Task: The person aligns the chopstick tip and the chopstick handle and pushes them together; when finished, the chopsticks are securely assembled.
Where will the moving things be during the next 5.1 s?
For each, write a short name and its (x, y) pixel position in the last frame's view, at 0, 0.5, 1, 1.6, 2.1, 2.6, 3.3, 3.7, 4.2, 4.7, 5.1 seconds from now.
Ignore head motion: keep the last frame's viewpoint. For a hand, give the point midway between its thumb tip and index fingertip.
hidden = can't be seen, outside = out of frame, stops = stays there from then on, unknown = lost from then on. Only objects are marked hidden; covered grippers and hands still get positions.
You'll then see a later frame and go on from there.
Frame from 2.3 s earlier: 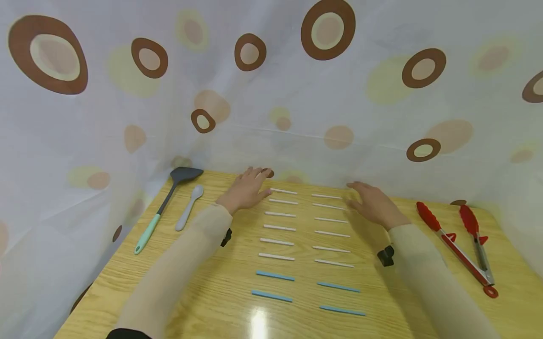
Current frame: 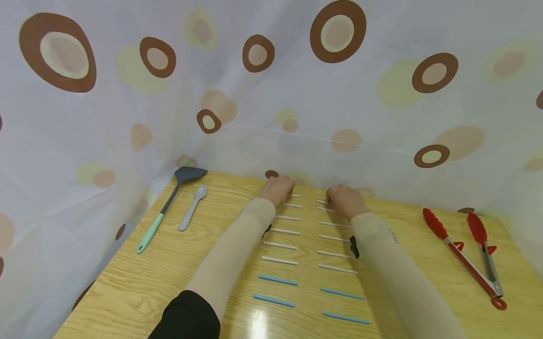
white chopstick handle: (292, 195) (293, 188) (291, 186) (297, 197) (299, 200) (301, 202) (302, 201) (301, 200) hidden hidden hidden
white chopstick tip: (326, 202) (331, 194) (334, 198) (325, 203) (317, 203) (317, 204) (315, 203) (313, 202) (306, 205) (291, 200) (270, 195)
left hand: (296, 193) (295, 189) (297, 187) (303, 199) (305, 201) (306, 202) (307, 201) (304, 200) (299, 205) (284, 210) (258, 210)
right hand: (332, 202) (340, 194) (340, 198) (328, 204) (321, 205) (321, 206) (321, 204) (318, 204) (313, 205) (306, 196) (320, 201)

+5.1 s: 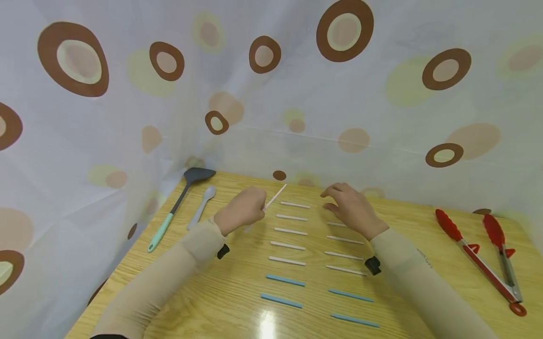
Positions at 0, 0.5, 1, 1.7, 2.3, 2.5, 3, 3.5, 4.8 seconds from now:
white chopstick handle: hidden (229, 227) (218, 229) (213, 229) stops
white chopstick tip: (277, 195) (247, 201) (230, 203) stops
white chopstick tip: hidden (336, 210) (336, 210) (336, 210) (336, 210) (336, 210) (336, 210) (334, 211) (337, 196)
left hand: (265, 211) (242, 214) (231, 214) (227, 214) (259, 202) (278, 200) (306, 203) (304, 207) (306, 198)
right hand: (327, 201) (337, 209) (338, 211) (339, 213) (340, 210) (339, 210) (339, 210) (341, 211) (345, 199)

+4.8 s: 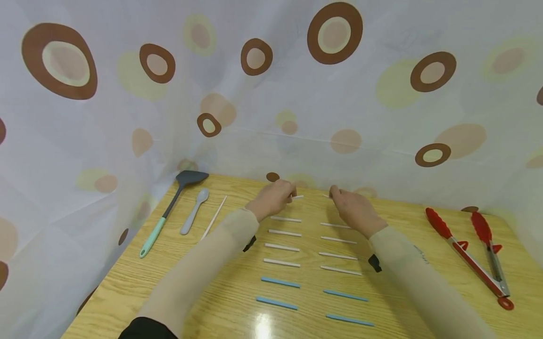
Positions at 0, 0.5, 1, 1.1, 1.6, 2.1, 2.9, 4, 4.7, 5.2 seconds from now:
white chopstick handle: (293, 198) (292, 198) (294, 204) (294, 205) (297, 209) (298, 209) (303, 211) (300, 215) (258, 226) (231, 232)
white chopstick tip: (330, 197) (329, 199) (326, 205) (325, 208) (319, 211) (318, 211) (319, 213) (311, 213) (289, 202) (246, 207)
left hand: (299, 199) (298, 199) (299, 204) (300, 204) (302, 209) (302, 208) (303, 208) (304, 215) (277, 219) (244, 218)
right hand: (338, 199) (337, 202) (330, 207) (328, 209) (324, 213) (325, 213) (324, 213) (322, 215) (324, 204) (337, 220)

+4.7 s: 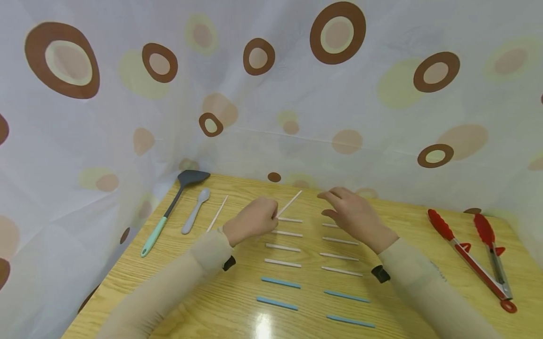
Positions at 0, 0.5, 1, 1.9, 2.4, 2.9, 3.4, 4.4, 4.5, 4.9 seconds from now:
white chopstick handle: (258, 226) (232, 232) (221, 233) (215, 233) stops
white chopstick tip: (290, 202) (247, 207) (235, 208) (229, 209) stops
left hand: (278, 219) (245, 218) (235, 219) (230, 221) (243, 210) (280, 210) (299, 217) (298, 220) (298, 219) (299, 214)
right hand: (325, 205) (339, 220) (338, 225) (338, 226) (336, 225) (336, 225) (337, 225) (337, 225) (338, 223) (338, 219)

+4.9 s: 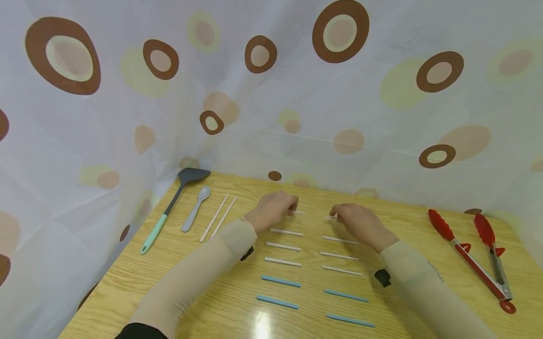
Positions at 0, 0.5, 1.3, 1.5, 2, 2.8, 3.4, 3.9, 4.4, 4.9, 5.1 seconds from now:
white chopstick handle: (294, 212) (297, 211) (301, 211) (302, 211) (304, 209) (307, 210) (301, 218) (269, 222) (238, 226) (230, 230) (228, 231)
white chopstick tip: (333, 218) (330, 214) (322, 212) (322, 213) (322, 211) (321, 211) (316, 216) (295, 203) (251, 201) (242, 206) (241, 207)
left hand: (299, 213) (304, 212) (309, 211) (309, 211) (311, 211) (313, 211) (307, 219) (280, 219) (250, 214) (242, 217) (240, 219)
right hand: (339, 218) (335, 214) (327, 213) (327, 212) (329, 212) (329, 213) (325, 217) (332, 214) (339, 233) (337, 237) (336, 237)

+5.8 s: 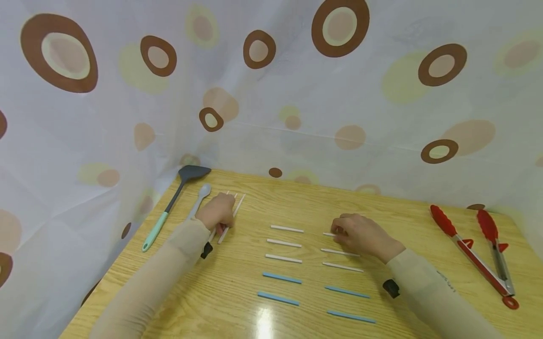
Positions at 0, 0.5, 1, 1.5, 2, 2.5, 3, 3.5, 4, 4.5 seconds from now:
white chopstick handle: (288, 229) (288, 229) (288, 229) (292, 230) (293, 234) (294, 225) (298, 216) (303, 213) (306, 214) (310, 214)
white chopstick tip: (334, 234) (334, 234) (334, 234) (334, 234) (330, 232) (333, 229) (330, 221) (323, 217) stops
left hand: (238, 218) (238, 219) (270, 213) (299, 232) (297, 230) (301, 222) (306, 216) (311, 213) stops
right hand: (337, 234) (336, 235) (337, 234) (337, 233) (337, 229) (336, 228) (334, 221) (329, 218) (331, 218) (334, 220)

